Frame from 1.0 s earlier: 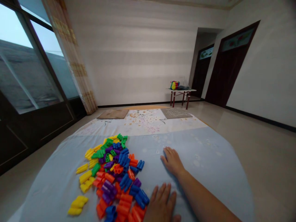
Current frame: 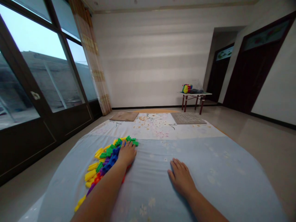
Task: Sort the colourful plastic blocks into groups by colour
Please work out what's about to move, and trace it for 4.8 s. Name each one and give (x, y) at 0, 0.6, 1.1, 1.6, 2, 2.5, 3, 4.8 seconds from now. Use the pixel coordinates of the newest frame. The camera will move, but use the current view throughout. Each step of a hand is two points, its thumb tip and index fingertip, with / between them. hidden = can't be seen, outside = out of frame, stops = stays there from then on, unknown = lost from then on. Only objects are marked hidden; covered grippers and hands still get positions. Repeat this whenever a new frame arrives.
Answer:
pile of colourful plastic blocks: (107, 163) (115, 163) (114, 168) (116, 166) (114, 170) (116, 167) (118, 162) (122, 166)
left hand: (137, 149)/(136, 145) (126, 167)/(125, 155) (98, 159)/(93, 161) (109, 153)/(107, 155) (99, 178)/(90, 168) (102, 221)/(98, 189) (121, 159)/(114, 153) (118, 135)/(115, 136)

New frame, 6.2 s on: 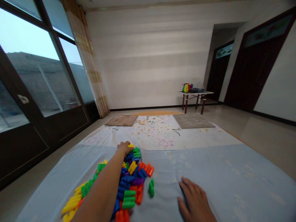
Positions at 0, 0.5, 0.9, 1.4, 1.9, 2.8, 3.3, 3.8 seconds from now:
pile of colourful plastic blocks: (124, 181) (122, 181) (118, 186) (107, 187) (103, 195) (101, 193) stops
left hand: (132, 148)/(129, 145) (130, 149)/(127, 148) (141, 167)/(138, 161) (144, 172)/(144, 167) outside/(159, 199) (151, 193)/(150, 179) (159, 213)/(161, 206) outside
right hand: (180, 198)/(179, 184) (180, 198)/(179, 184) (181, 198)/(179, 184) (181, 198)/(179, 184) (182, 199)/(180, 185) (182, 198)/(179, 184) (182, 198)/(179, 184) (198, 206)/(198, 188)

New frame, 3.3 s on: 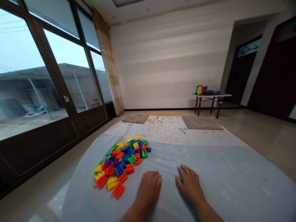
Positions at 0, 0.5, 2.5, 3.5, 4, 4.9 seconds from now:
left hand: (158, 178)/(160, 177) (172, 205)/(173, 210) (83, 173)/(75, 173) (171, 212)/(171, 218) (172, 213)/(171, 217) (169, 212)/(171, 219)
right hand: (178, 177)/(178, 169) (190, 184)/(193, 173) (216, 199)/(217, 185) (210, 209)/(208, 195) (211, 210)/(210, 197) (211, 212)/(209, 199)

